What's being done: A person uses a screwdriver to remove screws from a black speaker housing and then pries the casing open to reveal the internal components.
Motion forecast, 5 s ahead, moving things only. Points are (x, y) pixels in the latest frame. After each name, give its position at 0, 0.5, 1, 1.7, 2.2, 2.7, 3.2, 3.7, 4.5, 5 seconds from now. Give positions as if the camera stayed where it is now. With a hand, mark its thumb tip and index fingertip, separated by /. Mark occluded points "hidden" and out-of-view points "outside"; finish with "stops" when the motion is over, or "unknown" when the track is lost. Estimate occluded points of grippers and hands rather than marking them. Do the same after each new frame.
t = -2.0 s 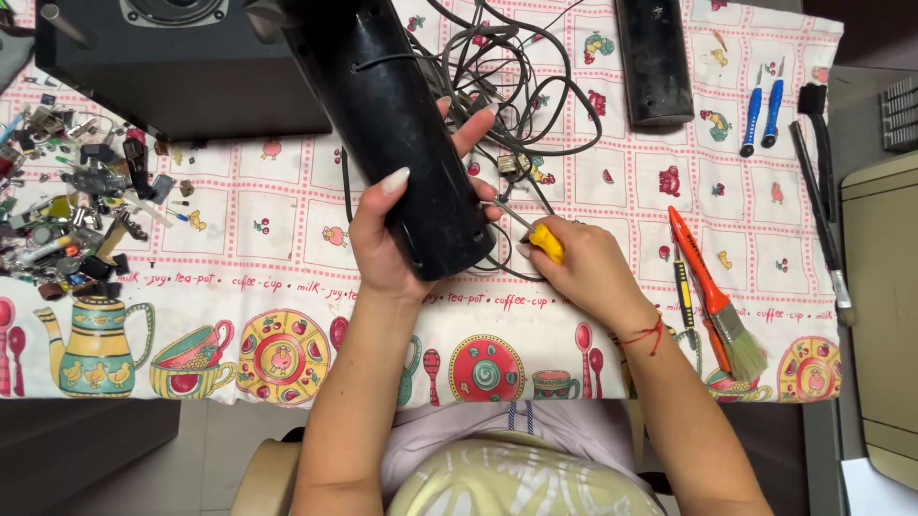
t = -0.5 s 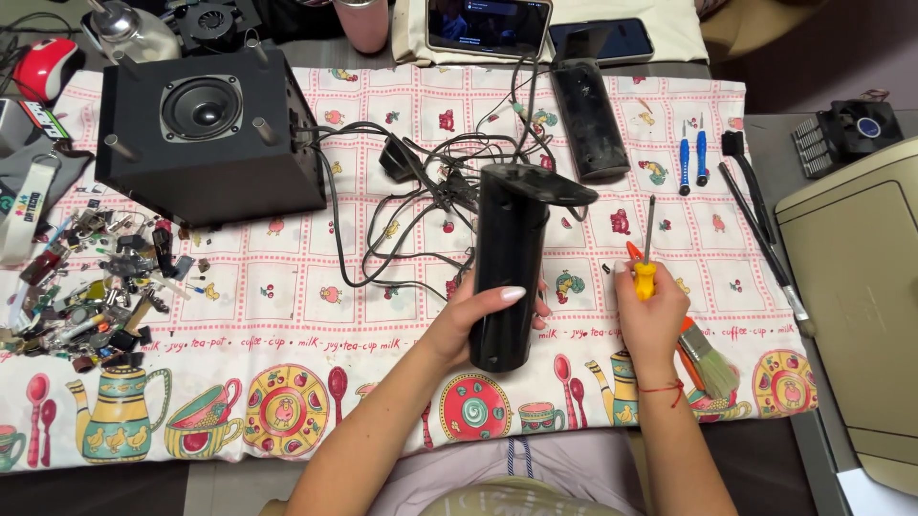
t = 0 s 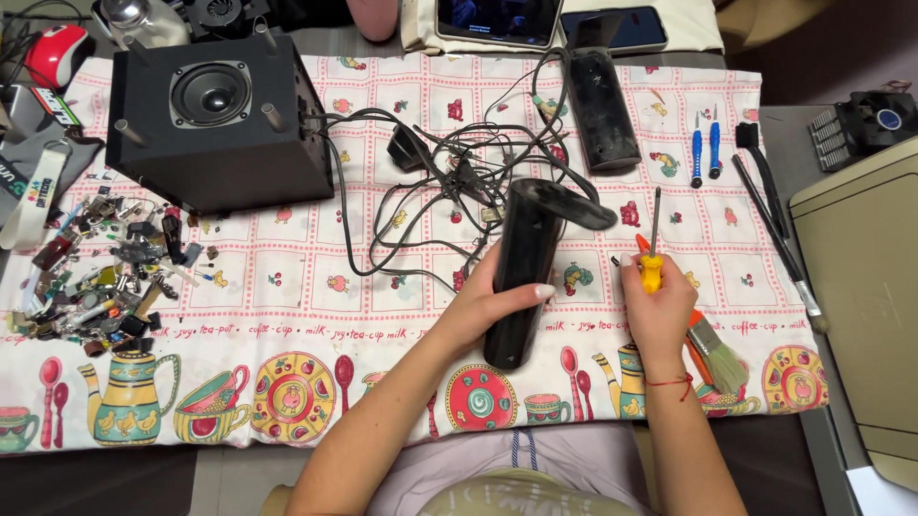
black satellite speaker with oval base: (528, 269) (517, 274) (512, 273) (504, 269) (495, 264) (487, 264) (499, 270) (510, 272) stops
yellow-handled screwdriver: (653, 262) (650, 263) (655, 259) (728, 318) (559, 331) (552, 335) (567, 316) (606, 297) (633, 303) (624, 299)
left hand: (547, 289)/(538, 248) (546, 276)/(532, 229) (537, 269)/(528, 231) (523, 269)/(524, 233) (506, 256)/(523, 236) (493, 249)/(522, 231) (517, 265)/(526, 237) (529, 273)/(520, 239) (534, 286)/(516, 235) (532, 287)/(513, 241)
right hand: (634, 262)/(638, 262) (631, 263)/(635, 263) (638, 266)/(663, 248) (781, 337)/(838, 358) (567, 387)/(610, 380) (550, 384)/(596, 378) (578, 381)/(637, 385) (732, 322)/(659, 299) (666, 329)/(644, 303) (660, 338)/(650, 287)

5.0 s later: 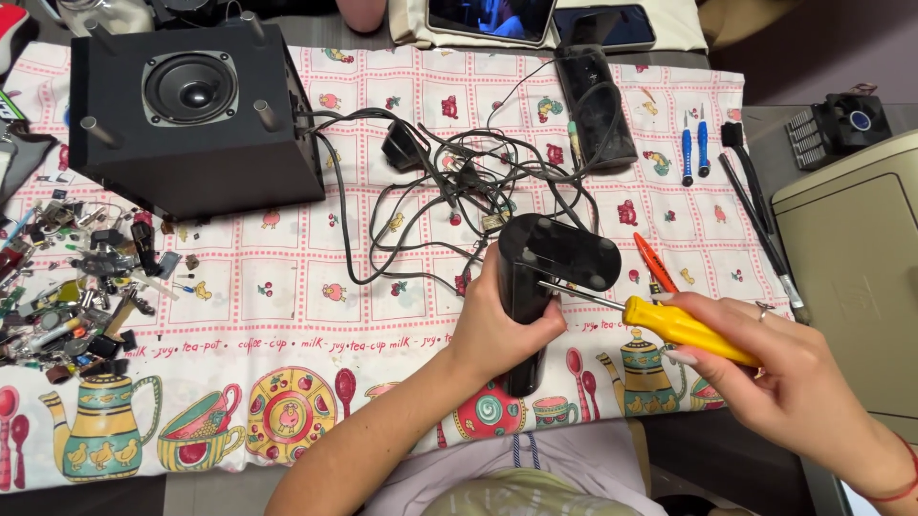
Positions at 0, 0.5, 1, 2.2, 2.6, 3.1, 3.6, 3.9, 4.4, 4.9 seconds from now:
black satellite speaker with oval base: (532, 294) (531, 296) (528, 290) (531, 308) (527, 305) (527, 301) (527, 293) (520, 295) (516, 302) (512, 294)
yellow-handled screwdriver: (650, 317) (646, 319) (641, 317) (643, 321) (632, 316) (632, 312) (640, 323) (640, 312) (622, 322) (616, 315)
left hand: (554, 305)/(531, 257) (555, 304)/(533, 259) (551, 293)/(534, 251) (556, 318)/(540, 274) (552, 313)/(536, 265) (551, 310)/(538, 264) (551, 306)/(543, 252) (543, 298)/(528, 234) (538, 300)/(534, 255) (534, 295)/(528, 254)
right hand: (688, 357)/(676, 304) (692, 343)/(673, 319) (669, 364)/(642, 313) (627, 330)/(679, 370) (631, 342)/(642, 305) (630, 326)/(640, 281) (642, 347)/(646, 370) (653, 332)/(630, 337) (617, 345)/(648, 324) (620, 343)/(625, 306)

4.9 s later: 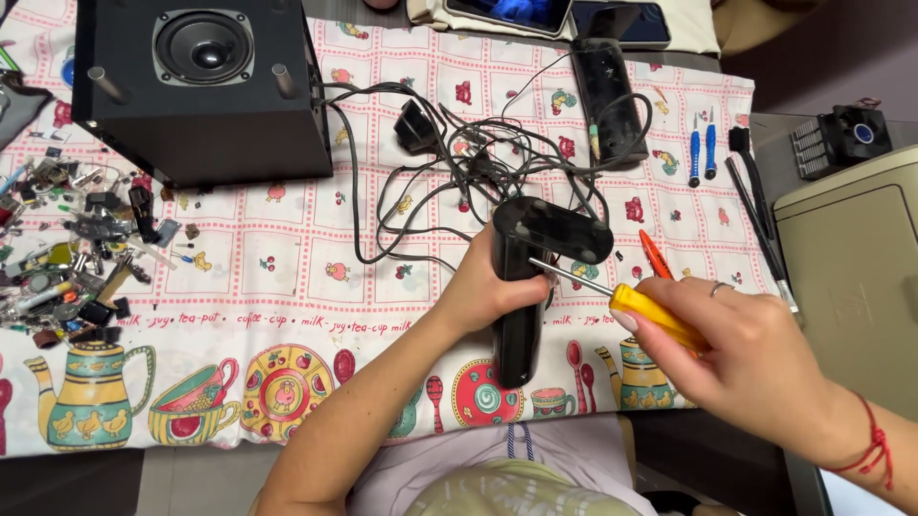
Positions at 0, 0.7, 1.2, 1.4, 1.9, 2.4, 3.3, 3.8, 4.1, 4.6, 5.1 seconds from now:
black satellite speaker with oval base: (524, 278) (537, 277) (534, 277) (534, 282) (533, 299) (535, 325) (534, 334) (530, 339) (527, 339) (529, 341) (547, 331)
yellow-handled screwdriver: (631, 301) (643, 330) (641, 331) (632, 330) (631, 308) (632, 307) (620, 330) (694, 382) (673, 386) (625, 362) (619, 343)
left hand: (546, 280)/(542, 239) (553, 293)/(553, 233) (548, 295)/(547, 236) (550, 299)/(548, 242) (552, 290)/(545, 254) (564, 309)/(561, 294) (555, 308)/(575, 297) (559, 315)/(579, 308) (545, 316)/(580, 307) (546, 326)/(583, 317) (567, 318)/(591, 272)
right hand: (634, 328)/(641, 292) (642, 327)/(660, 358) (636, 347)/(671, 367) (642, 361)/(662, 347) (634, 332)/(665, 324) (685, 318)/(653, 286) (719, 418)/(668, 406) outside/(706, 500) outside/(662, 506) (688, 491)/(681, 477) (700, 405)/(724, 435)

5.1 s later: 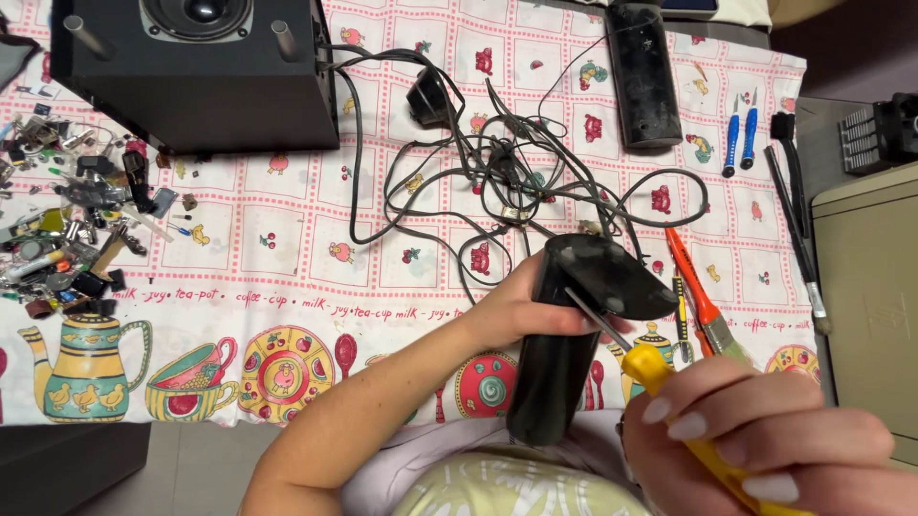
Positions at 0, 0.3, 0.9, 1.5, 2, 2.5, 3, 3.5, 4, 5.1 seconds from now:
black satellite speaker with oval base: (562, 334) (558, 314) (552, 322) (541, 343) (531, 355) (538, 336) (545, 343) (534, 354) (529, 346) (531, 355)
yellow-handled screwdriver: (650, 368) (622, 357) (616, 345) (627, 343) (614, 354) (628, 333) (623, 349) (611, 325) (627, 304) (625, 316)
left hand: (586, 323)/(615, 272) (595, 313)/(597, 239) (594, 314)/(595, 256) (594, 329)/(599, 297) (583, 349)/(586, 323) (594, 320)/(597, 292) (592, 321)/(596, 289) (593, 332)/(588, 314) (590, 317)/(589, 296) (593, 330)/(584, 309)
right hand: (742, 452)/(767, 489) (703, 473)/(684, 476) (757, 472)/(676, 462) (727, 481)/(715, 460) (707, 499)/(703, 455) (762, 468)/(707, 404) (648, 439)/(696, 465) (698, 473)/(717, 419) (758, 345)/(710, 323) (721, 418)/(730, 396)

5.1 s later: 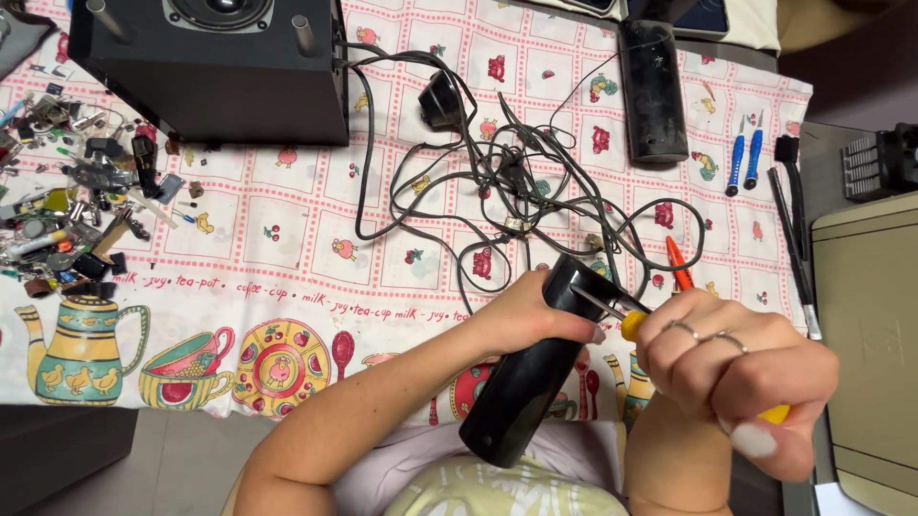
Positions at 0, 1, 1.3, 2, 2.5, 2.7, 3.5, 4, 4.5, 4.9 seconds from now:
black satellite speaker with oval base: (535, 361) (529, 361) (526, 352) (535, 339) (528, 299) (521, 281) (522, 300) (530, 302) (539, 278) (593, 321)
yellow-handled screwdriver: (638, 325) (724, 417) (812, 450) (784, 415) (666, 328) (652, 332) (700, 372) (668, 364) (678, 336) (684, 379)
left hand: (599, 340)/(590, 318) (595, 350)/(592, 329) (592, 343)/(615, 320) (596, 330)/(604, 307) (536, 303)/(557, 230) (535, 274)/(564, 233) (539, 269)/(573, 258) (548, 288)/(574, 267) (554, 284)/(561, 230) (575, 354)/(611, 254)
right hand: (733, 432)/(741, 410) (785, 502)/(793, 490) (892, 431)/(870, 441) (846, 425)/(821, 450) (835, 402)/(773, 402) (810, 368)/(765, 385) (812, 494)/(806, 495) (711, 430)/(784, 495) (815, 408)/(744, 350) (705, 386)/(663, 426)

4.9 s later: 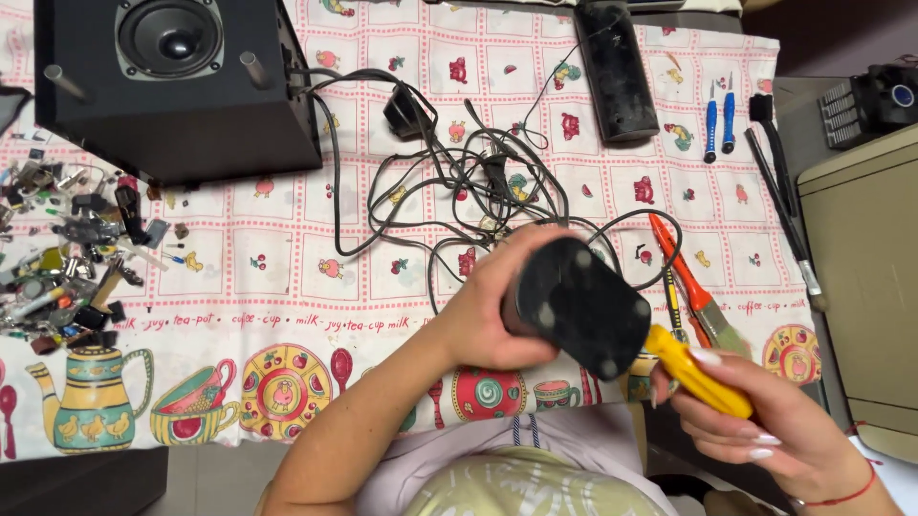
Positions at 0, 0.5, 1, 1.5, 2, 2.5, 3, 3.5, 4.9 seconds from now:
black satellite speaker with oval base: (565, 307) (567, 326) (561, 315) (555, 304) (544, 298) (522, 311) (556, 303) (552, 306) (533, 326)
yellow-handled screwdriver: (671, 353) (672, 345) (673, 338) (664, 337) (666, 331) (652, 311) (672, 344) (675, 330) (665, 312)
left hand: (553, 341)/(574, 240) (559, 379)/(573, 266) (549, 357)/(567, 264) (544, 344)/(559, 251) (545, 323)/(561, 253) (550, 292)/(572, 265) (545, 340)/(567, 248) (556, 338)/(566, 257) (538, 313)/(552, 306)
right hand: (692, 357)/(656, 401) (686, 344)/(682, 398) (674, 361)/(680, 357) (662, 358)/(697, 337) (656, 352)/(716, 322) (660, 326)/(661, 298) (667, 338)/(657, 391) (662, 345)/(704, 381) outside/(841, 392)

